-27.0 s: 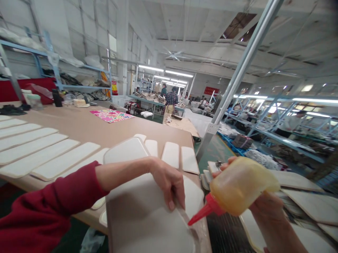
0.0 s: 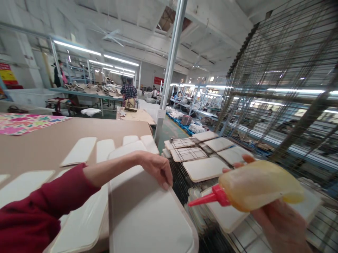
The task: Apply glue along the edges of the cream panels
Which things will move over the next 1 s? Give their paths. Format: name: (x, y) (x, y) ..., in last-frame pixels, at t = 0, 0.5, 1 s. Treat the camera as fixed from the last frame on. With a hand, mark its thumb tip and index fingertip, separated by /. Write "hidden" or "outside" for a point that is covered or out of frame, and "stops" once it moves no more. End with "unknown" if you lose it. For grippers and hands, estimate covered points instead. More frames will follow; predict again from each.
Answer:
yellow glue bottle with red nozzle: (254, 186) (230, 182) (218, 176)
large cream panel: (148, 218) (141, 225) (138, 222)
left hand: (169, 197)/(169, 196) (161, 202)/(165, 200) (157, 194)/(161, 196)
right hand: (275, 190)/(251, 162) (251, 182)/(225, 157) (233, 175)/(213, 153)

